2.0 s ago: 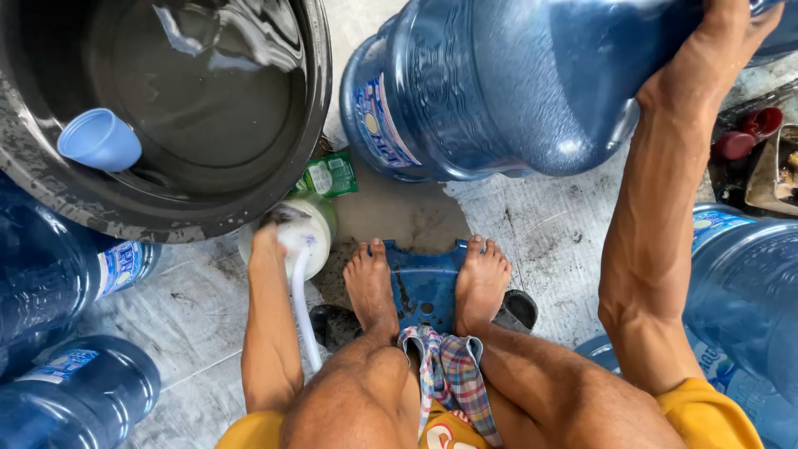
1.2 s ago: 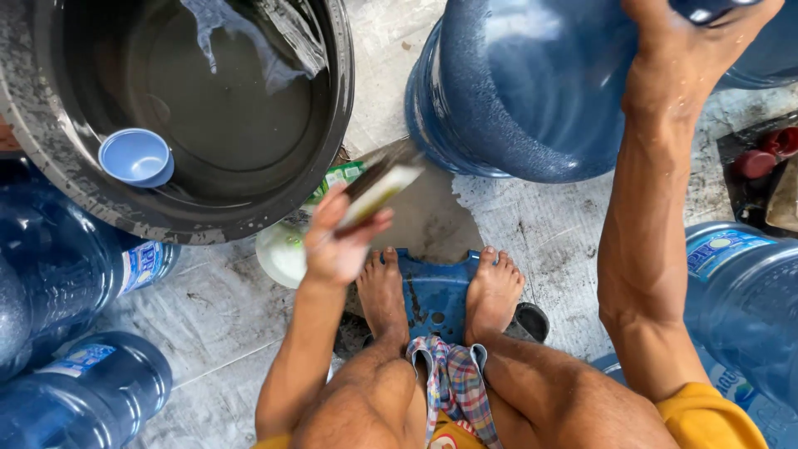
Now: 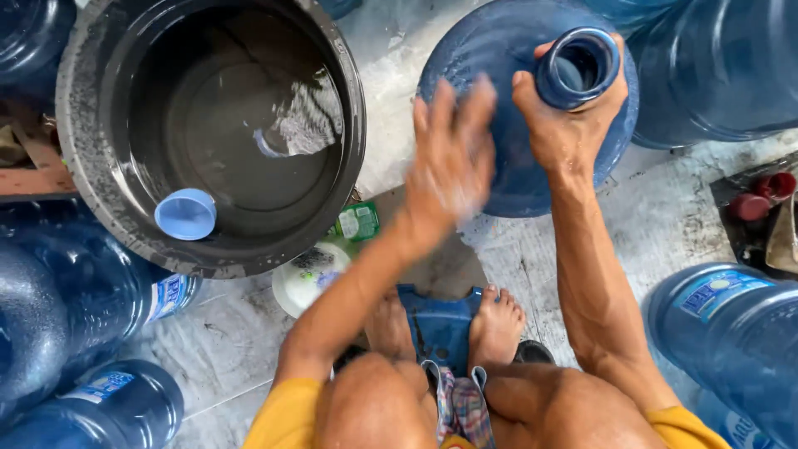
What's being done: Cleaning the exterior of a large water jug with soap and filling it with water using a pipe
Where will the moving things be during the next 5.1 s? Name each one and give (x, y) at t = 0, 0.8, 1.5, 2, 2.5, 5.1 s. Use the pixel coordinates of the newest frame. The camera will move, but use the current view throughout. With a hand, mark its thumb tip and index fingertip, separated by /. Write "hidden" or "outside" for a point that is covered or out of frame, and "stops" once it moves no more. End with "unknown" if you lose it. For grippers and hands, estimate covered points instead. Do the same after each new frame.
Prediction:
large blue water jug: (526, 115) (522, 116) (493, 111) (516, 112) (492, 152) hidden
dark hand scrub brush with white bristles: hidden (438, 25) (421, 15) (486, 152) (475, 116) (383, 107)
left hand: (483, 140)/(481, 88) (468, 63)/(429, 9) (449, 56)/(429, 1) (509, 174)/(518, 119) (501, 140)/(490, 76) (416, 124)/(358, 76)
right hand: (518, 69)/(551, 55) (586, 80)/(633, 56) (487, 79)/(515, 61) (556, 98)/(590, 84) (551, 108)/(590, 107) unknown

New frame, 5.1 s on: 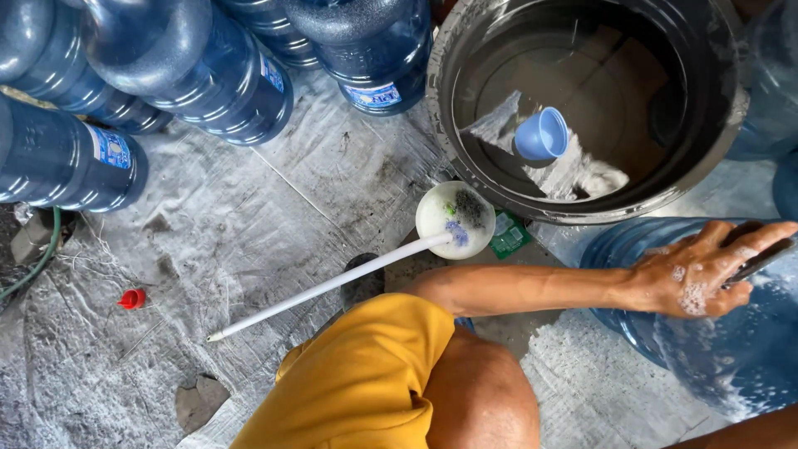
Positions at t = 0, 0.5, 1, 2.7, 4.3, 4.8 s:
dark hand scrub brush with white bristles: (756, 253) outside (797, 305) outside (744, 273) hidden
left hand: (751, 287)/(788, 224) outside outside outside (755, 306)/(769, 245) unknown

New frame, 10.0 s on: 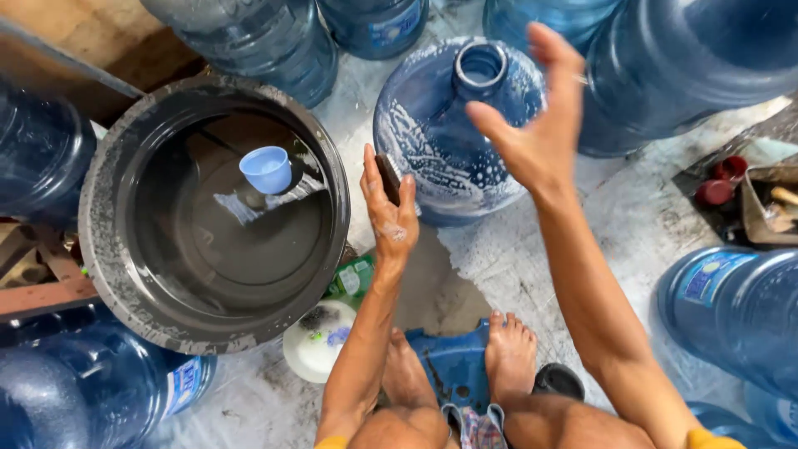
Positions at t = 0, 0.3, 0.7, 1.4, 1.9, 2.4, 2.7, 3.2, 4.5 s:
large blue water jug: (459, 135) (457, 149) (460, 139) (455, 150) (463, 144) (466, 142) (466, 143) (472, 143) (472, 139)
dark hand scrub brush with white bristles: (390, 180) (380, 169) (394, 148) (402, 112) stops
left hand: (406, 182)/(367, 152) (399, 166)/(359, 135) (413, 153)/(377, 113) (419, 118)/(391, 78) (420, 120)/(394, 81) (421, 121)/(393, 81) (420, 122)/(393, 83) (422, 123)/(394, 84) (422, 121)/(398, 77)
right hand: (480, 102)/(538, 34) (439, 101)/(460, 86) (441, 82)/(459, 67) (434, 93)/(449, 79) (437, 91)/(455, 76) (438, 91)/(456, 72) (438, 91)/(456, 75) (439, 91)/(460, 72) (442, 89)/(462, 65)

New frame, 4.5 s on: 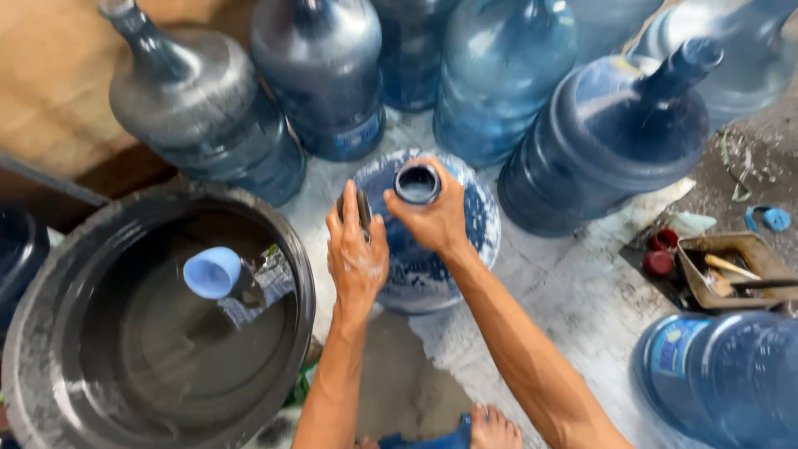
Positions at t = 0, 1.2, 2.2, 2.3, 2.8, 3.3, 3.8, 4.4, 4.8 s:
large blue water jug: (421, 233) (414, 243) (416, 245) (420, 243) (437, 237) (433, 249) (417, 271) (409, 251) (397, 246)
dark hand scrub brush with white bristles: (360, 212) (356, 231) (430, 286) (417, 276) (357, 224) (390, 309) (340, 273) (347, 292) (330, 261)
left hand: (376, 218)/(350, 182) (374, 238)/(341, 201) (443, 282)/(427, 239) (411, 224)/(389, 186) (381, 230)/(347, 196) (402, 296)/(350, 264) (355, 273)/(321, 242) (364, 293)/(320, 262) (349, 263)/(311, 231)
right hand: (390, 191)/(405, 171) (392, 196)/(404, 178) (433, 202)/(442, 191) (434, 210)/(442, 196) (464, 191)/(471, 176) (467, 216)/(473, 195) (432, 229)/(450, 212) (423, 217)/(445, 196) (382, 207)/(400, 188)

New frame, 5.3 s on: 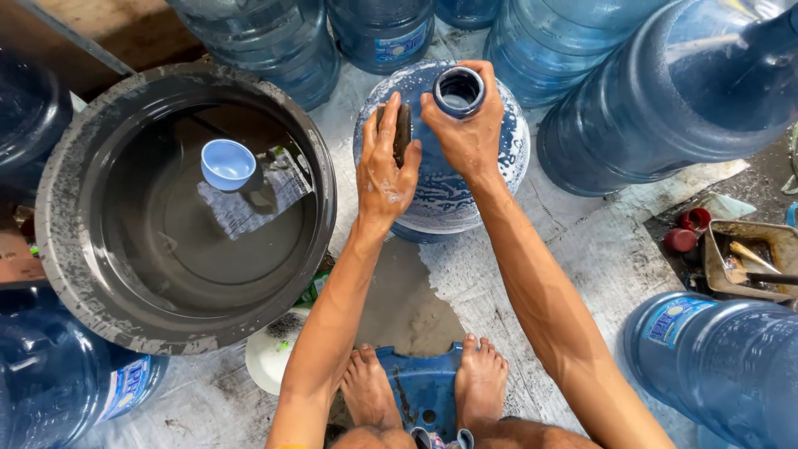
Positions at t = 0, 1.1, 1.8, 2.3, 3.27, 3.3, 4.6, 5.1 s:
dark hand scrub brush with white bristles: (400, 133) (399, 134) (399, 134) (400, 68) (394, 50) (398, 50) (411, 105) (409, 97)
left hand: (415, 141)/(394, 96) (413, 142)/(393, 99) (412, 144)/(392, 99) (412, 76)/(385, 44) (396, 28)/outside (402, 39)/(393, 1) (421, 103)/(409, 42) (424, 86)/(408, 36)
right hand: (425, 93)/(451, 77) (425, 93)/(452, 76) (425, 95)/(452, 76) (425, 96)/(452, 77) (544, 12)/(499, 17) (538, 22)/(495, 23) (468, 62)/(451, 69) (485, 14)/(461, 44)

